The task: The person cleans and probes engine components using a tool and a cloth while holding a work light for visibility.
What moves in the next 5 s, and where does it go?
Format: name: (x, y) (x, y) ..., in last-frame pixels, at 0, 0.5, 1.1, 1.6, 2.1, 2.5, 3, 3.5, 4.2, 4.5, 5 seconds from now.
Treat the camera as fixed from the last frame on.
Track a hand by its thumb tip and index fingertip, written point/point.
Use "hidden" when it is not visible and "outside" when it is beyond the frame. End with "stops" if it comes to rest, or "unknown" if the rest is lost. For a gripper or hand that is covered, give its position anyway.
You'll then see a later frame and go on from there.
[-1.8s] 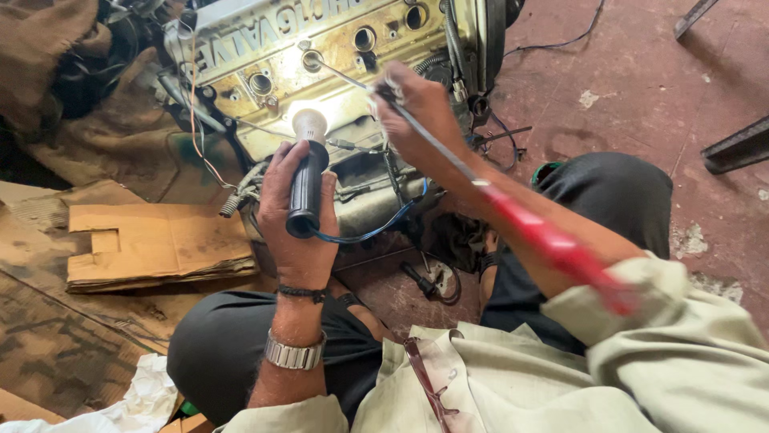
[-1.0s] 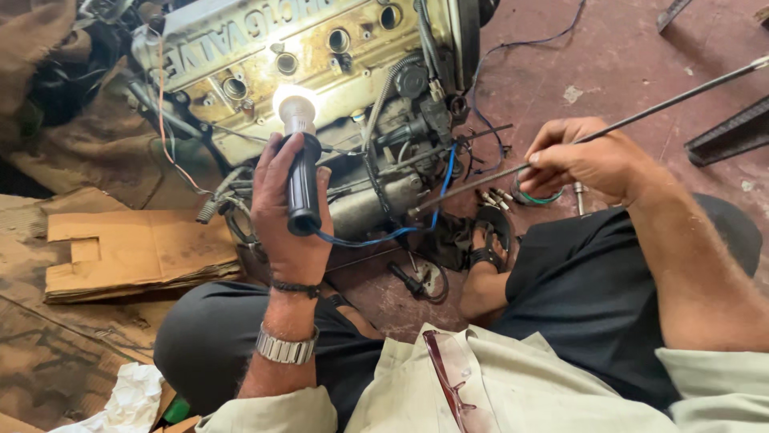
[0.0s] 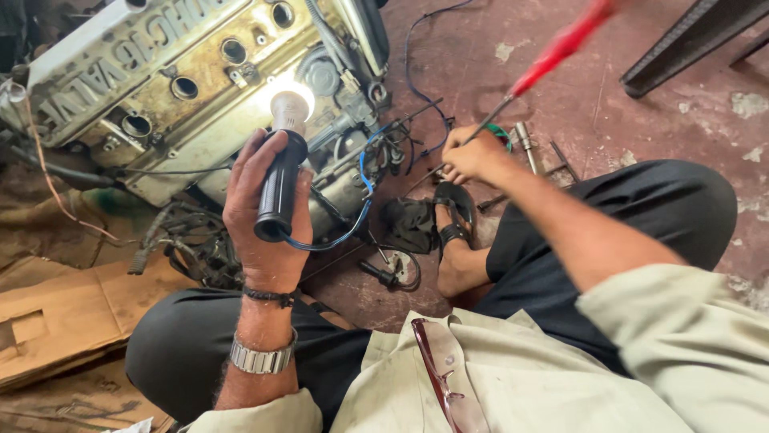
work light with black handle: (282, 166) (278, 167) (258, 179) (258, 181) (250, 181) (241, 181) (240, 175) (227, 181) stops
red-handled flexible pickup tool: (505, 102) (425, 148) (444, 115) (454, 174) (472, 237) (452, 139) (517, 94) (435, 166) (480, 270) (467, 223) (433, 193)
left hand: (305, 175)/(281, 136) (303, 175)/(279, 133) (286, 184)/(255, 146) (286, 185)/(256, 147) (280, 185)/(248, 147) (270, 188)/(237, 150) (264, 184)/(240, 151) (257, 183)/(227, 154) (255, 182)/(223, 155) (253, 184)/(223, 155) (252, 188)/(222, 156)
right hand: (446, 157)/(444, 159) (434, 175)/(427, 171) (427, 174)/(440, 176) (447, 186)/(445, 185) (461, 214)/(447, 214) (446, 190)/(447, 188) (465, 161)/(466, 171) (432, 181)/(430, 178) (452, 233)/(449, 232) (438, 205)/(435, 204) (413, 210)/(412, 207)

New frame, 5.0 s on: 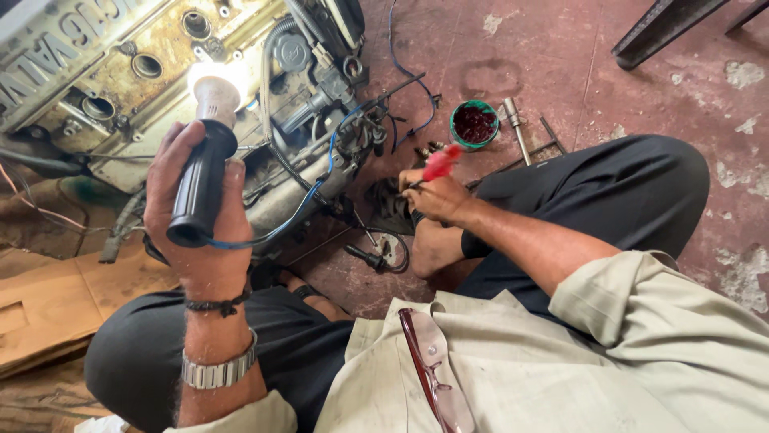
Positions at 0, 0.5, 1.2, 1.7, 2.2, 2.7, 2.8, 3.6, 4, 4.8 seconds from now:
work light with black handle: (204, 162) (202, 165) (191, 173) (166, 191) (180, 197) (166, 201) stops
red-handled flexible pickup tool: (424, 179) (601, 24) (556, 54) (617, 30) (633, 57) (498, 14) (458, 20) (383, 144) (322, 164) (287, 123)
left hand: (234, 170)/(200, 135) (236, 169)/(200, 136) (226, 175)/(187, 141) (196, 196)/(159, 158) (213, 200)/(174, 160) (199, 199)/(155, 171) (199, 200)/(153, 171) (203, 201)/(154, 171) (201, 205)/(155, 175) (201, 199)/(155, 168)
right hand: (404, 197)/(403, 193) (537, 66)/(532, 68) (521, 100)/(517, 98) (541, 74)/(537, 73) (626, 54)/(624, 57) (444, 14)/(436, 15) (380, 28)/(371, 25) (254, 97)/(248, 93) (221, 99)/(221, 99) (197, 72)/(201, 63)

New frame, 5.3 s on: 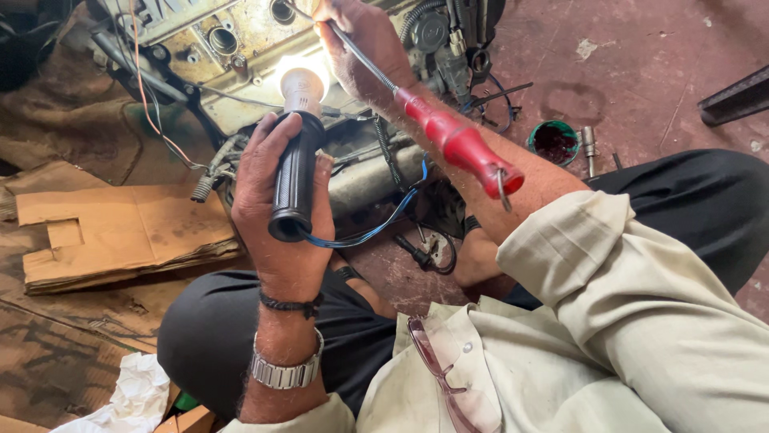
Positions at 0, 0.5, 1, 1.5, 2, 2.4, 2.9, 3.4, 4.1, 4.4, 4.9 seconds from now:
work light with black handle: (296, 156) (294, 154) (295, 154) (297, 155) (295, 155) (290, 155) (295, 162) (295, 159) (279, 155) stops
red-handled flexible pickup tool: (389, 84) (391, 90) (392, 91) (393, 88) (411, 113) (560, 126) (549, 96) (542, 138) (592, 130) (602, 126) (560, 115)
left hand: (325, 160)/(294, 120) (323, 160)/(295, 120) (324, 159)/(293, 119) (326, 160)/(295, 120) (325, 158)/(292, 118) (317, 159)/(286, 121) (320, 168)/(292, 127) (322, 167)/(293, 126) (308, 161)/(271, 122) stops
right hand: (315, 20)/(315, 15) (318, 25)/(321, 15) (318, 25)/(320, 12) (318, 22)/(320, 14) (331, 36)/(335, 20) (419, 67)/(417, 65) outside outside (483, 73)/(479, 69) (482, 21)/(482, 28) outside

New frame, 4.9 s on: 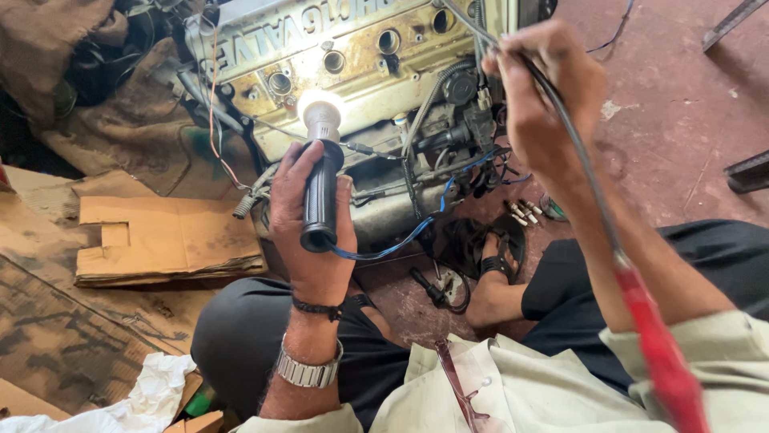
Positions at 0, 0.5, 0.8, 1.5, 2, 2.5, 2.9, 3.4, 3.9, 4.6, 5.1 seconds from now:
work light with black handle: (321, 177) (317, 171) (316, 172) (311, 172) (327, 171) (329, 171) (330, 172) (330, 171) (329, 173) (338, 171) (336, 172)
red-handled flexible pickup tool: (582, 156) (506, 171) (490, 155) (375, 120) (387, 101) (402, 134) (395, 123) (375, 129) (386, 116) (356, 86) (402, 87)
left hand: (347, 181)/(318, 145) (342, 176)/(315, 141) (340, 178)/(313, 143) (336, 177)/(306, 142) (352, 179)/(326, 142) (353, 178)/(329, 141) (354, 180)/(331, 144) stops
right hand: (518, 39)/(511, 46) (421, 83)/(421, 84) (408, 72)/(412, 70) (352, 56)/(358, 50) (354, 52)/(360, 53) (360, 66)/(366, 61) (353, 62)/(360, 57) (351, 62)/(353, 56) (356, 62)/(362, 60) (343, 46)/(347, 43) (365, 49)/(363, 52)

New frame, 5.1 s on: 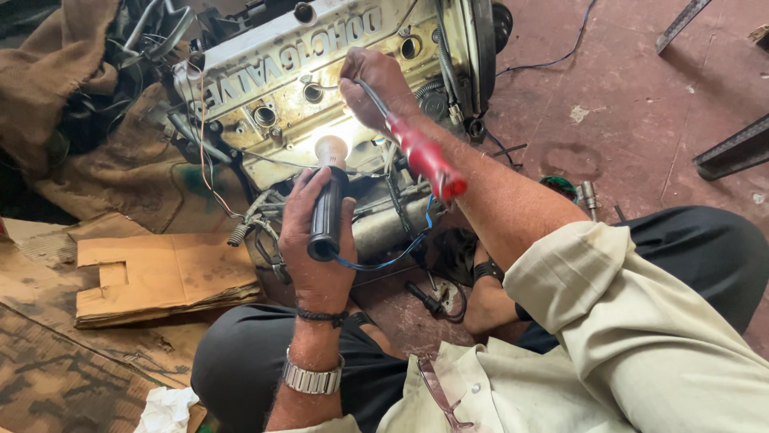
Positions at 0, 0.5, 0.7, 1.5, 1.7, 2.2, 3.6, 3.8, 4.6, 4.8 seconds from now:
work light with black handle: (327, 198) (326, 199) (320, 200) (328, 203) (327, 201) (322, 198) (309, 201) stops
red-handled flexible pickup tool: (384, 111) (461, 142) (563, 151) (525, 134) (522, 150) (537, 218) (383, 153) (337, 153) (369, 104) (383, 111)
left hand: (349, 202)/(323, 169) (346, 204)/(323, 172) (342, 204)/(315, 173) (350, 206)/(324, 176) (348, 205)/(324, 175) (344, 200)/(317, 172) (332, 202)/(303, 172) (330, 206)/(302, 177) stops
right hand: (346, 79)/(344, 82) (382, 94)/(386, 98) (449, 114)/(443, 115) (451, 54)/(445, 61) (457, 69)/(449, 75) (438, 140)/(432, 143) (347, 100)/(350, 101) (324, 94)/(327, 95) (343, 87)/(344, 87) (350, 82)/(350, 84)

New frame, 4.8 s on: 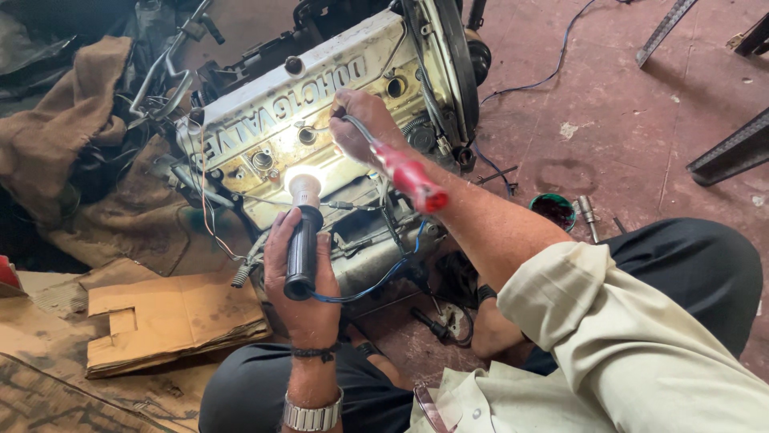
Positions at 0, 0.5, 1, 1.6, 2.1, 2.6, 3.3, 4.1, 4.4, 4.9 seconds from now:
work light with black handle: (302, 236) (307, 237) (325, 242) (318, 249) (423, 255) (424, 246) (385, 248) (259, 250) (270, 252) (273, 243)
red-handled flexible pickup tool: (370, 140) (593, 138) (545, 156) outside (706, 209) (673, 206) (700, 209) (629, 119) (509, 155) (438, 163)
left hand: (325, 236)/(297, 211) (329, 238)/(301, 211) (345, 243)/(321, 214) (342, 251)/(315, 221) (445, 268)/(433, 229) (443, 256)/(429, 222) (403, 257)/(387, 223) (286, 248)/(254, 220) (293, 254)/(266, 225) (295, 250)/(271, 218)
right hand: (336, 116)/(337, 118) (460, 135)/(455, 137) (456, 76)/(450, 81) (728, 128)/(717, 130) (624, 204)/(620, 206) (611, 199)/(606, 201) (622, 201)/(618, 201) (582, 116)/(574, 122) (399, 127)/(398, 131) (357, 124)/(356, 128)

